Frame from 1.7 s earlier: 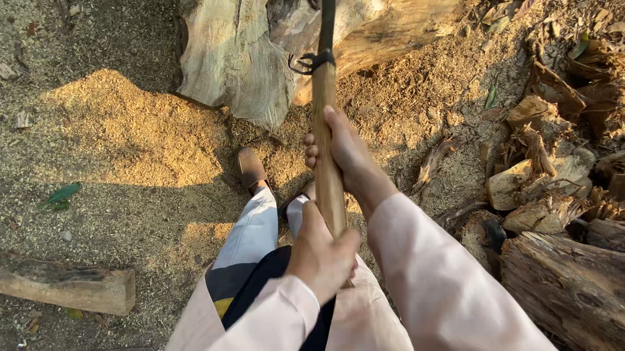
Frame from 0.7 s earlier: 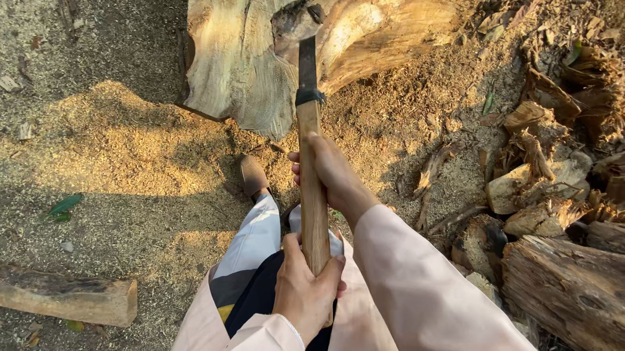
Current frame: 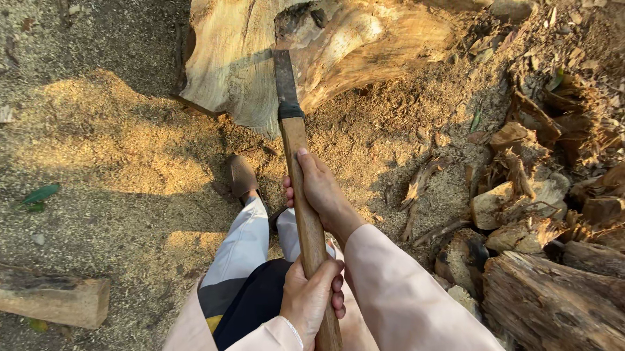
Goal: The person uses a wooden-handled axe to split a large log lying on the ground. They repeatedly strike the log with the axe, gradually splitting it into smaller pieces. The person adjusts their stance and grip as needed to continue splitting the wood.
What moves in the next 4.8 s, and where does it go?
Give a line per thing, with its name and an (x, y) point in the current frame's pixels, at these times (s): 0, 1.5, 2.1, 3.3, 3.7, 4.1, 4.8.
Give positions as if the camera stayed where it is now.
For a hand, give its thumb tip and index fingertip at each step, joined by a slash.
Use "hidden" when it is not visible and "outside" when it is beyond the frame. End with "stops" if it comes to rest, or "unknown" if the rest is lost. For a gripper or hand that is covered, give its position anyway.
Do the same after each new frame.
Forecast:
wooden-handled axe with chisel-like blade: (304, 190) (311, 144) (279, 156) (274, 138) (303, 149) (264, 154) (288, 111)
left hand: (339, 264)/(336, 263) (340, 214)/(339, 240) (293, 217)/(298, 247) (275, 168)/(277, 209) (294, 213)/(273, 207) (272, 235)/(258, 219) (293, 164)/(280, 165)
right hand: (303, 150)/(290, 164) (313, 112)/(289, 125) (286, 116)/(271, 135) (287, 88)/(276, 101) (319, 104)/(309, 117) (283, 112)/(253, 110) (306, 68)/(277, 74)

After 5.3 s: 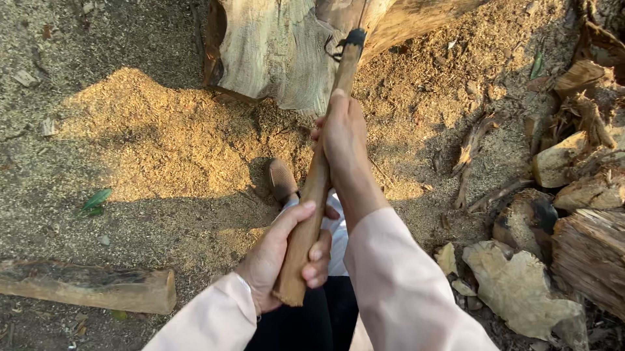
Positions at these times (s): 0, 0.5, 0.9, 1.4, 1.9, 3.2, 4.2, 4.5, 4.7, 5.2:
wooden-handled axe with chisel-like blade: (326, 146) (304, 137) (315, 108) (321, 98) (315, 114) (355, 136) (329, 182) (345, 133) (339, 144) (357, 103)
left hand: (316, 188)/(338, 207) (306, 192)/(314, 228) (315, 147)/(324, 190) (315, 134)/(323, 175) (313, 154)/(326, 192) (335, 207)/(342, 226) (326, 214)/(340, 248) (341, 170)/(349, 204) (339, 176)/(349, 209) (358, 139)/(364, 175)
right hand: (334, 85)/(324, 98) (304, 90)/(315, 79) (310, 60)/(327, 50) (323, 52)/(339, 45) (316, 83)/(335, 73) (363, 105)/(364, 99) (331, 128)/(347, 106) (344, 87)/(360, 68) (344, 99)/(359, 83) (355, 67)/(366, 51)

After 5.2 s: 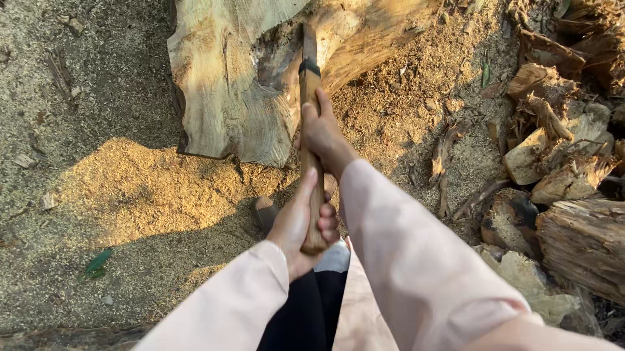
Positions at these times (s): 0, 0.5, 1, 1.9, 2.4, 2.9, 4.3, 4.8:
wooden-handled axe with chisel-like blade: (311, 146) (319, 170) (326, 167) (325, 98) (276, 219) (298, 164) (300, 216) (295, 203)
left hand: (312, 181)/(325, 210) (319, 215)/(335, 243) (324, 188)/(339, 207) (316, 133)/(334, 161) (264, 236)/(290, 275) (289, 200)/(311, 236) (287, 244)/(314, 273) (288, 240)/(317, 273)
right hand: (305, 115)/(316, 97) (313, 135)/(324, 116) (316, 119)/(327, 101) (315, 69)/(326, 54) (274, 156)/(297, 132) (290, 128)/(306, 104) (285, 159)/(305, 128) (277, 157)/(294, 124)

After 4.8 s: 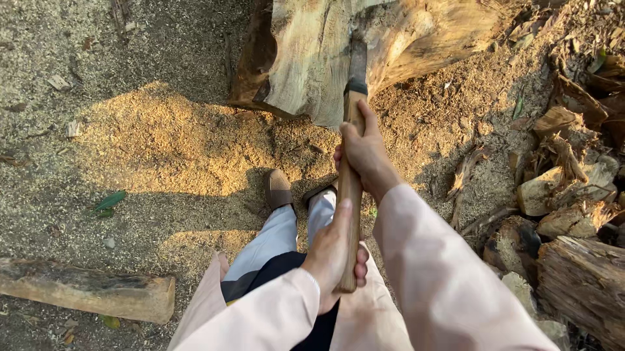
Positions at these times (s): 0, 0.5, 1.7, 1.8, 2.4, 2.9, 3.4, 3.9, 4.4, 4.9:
wooden-handled axe with chisel-like blade: (352, 175) (360, 140) (367, 196) (371, 195) (347, 165) (342, 125) (330, 179) (343, 203) (351, 171) (373, 131)
left hand: (345, 206)/(361, 245) (353, 178)/(369, 216) (360, 233)/(384, 267) (364, 233)/(387, 271) (343, 182)/(355, 215) (339, 146)/(347, 184) (307, 224)/(321, 252) (326, 222)/(347, 252) (343, 186)/(357, 219) (368, 152)/(377, 184)
right hand: (341, 128)/(360, 103) (346, 106)/(362, 83) (354, 145)/(368, 119) (354, 146)/(367, 121) (342, 109)/(359, 85) (343, 86)/(360, 66) (339, 134)/(360, 116) (345, 134)/(363, 115) (355, 113)/(370, 96) (369, 96)/(382, 82)

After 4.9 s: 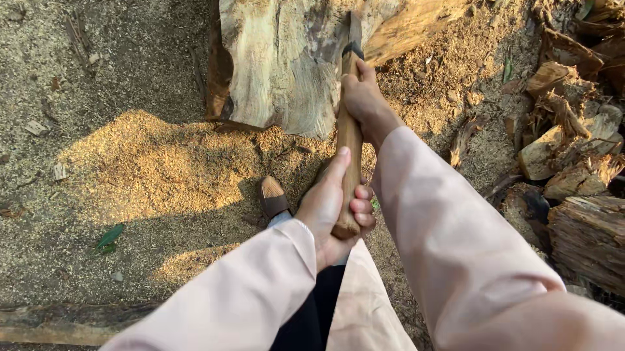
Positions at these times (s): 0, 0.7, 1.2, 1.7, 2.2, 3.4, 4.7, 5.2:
wooden-handled axe with chisel-like blade: (350, 129) (353, 129) (358, 113) (355, 81) (361, 71) (341, 145) (326, 208) (338, 172)
left hand: (343, 156)/(358, 187) (356, 149)/(368, 180) (354, 140)/(362, 167) (359, 98)/(364, 132) (362, 99)/(356, 124) (337, 181)/(341, 212) (322, 234)/(340, 270) (333, 209)/(350, 247)
right hand: (341, 91)/(354, 73) (349, 78)/(359, 61) (356, 66)/(364, 50) (356, 43)/(366, 31) (371, 32)/(374, 26) (342, 97)/(350, 83) (327, 134)/(342, 115) (335, 120)/(348, 103)

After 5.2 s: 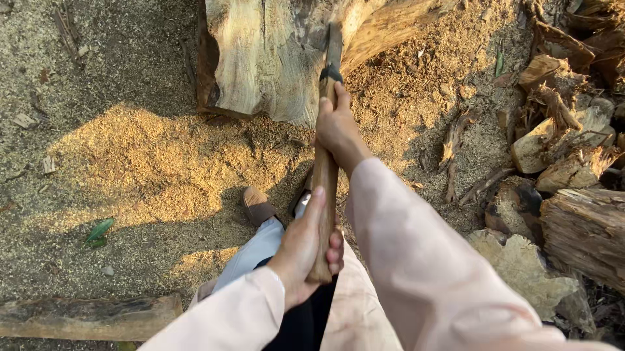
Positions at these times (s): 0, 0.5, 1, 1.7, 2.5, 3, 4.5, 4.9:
wooden-handled axe with chisel-like blade: (326, 161) (332, 190) (336, 171) (346, 169) (359, 113) (353, 137) (352, 109) (314, 201)
left hand: (320, 197)/(338, 235) (324, 231)/(345, 265) (333, 191)/(351, 233) (345, 187)/(361, 218) (357, 132)/(378, 170) (351, 164)/(370, 196) (349, 134)/(365, 169) (298, 241)/(324, 272)
right hand: (324, 109)/(337, 93) (326, 126)/(339, 107) (333, 99)/(346, 82) (340, 93)/(351, 79) (348, 58)/(358, 42) (342, 78)/(354, 58) (344, 61)/(352, 44) (307, 136)/(327, 108)

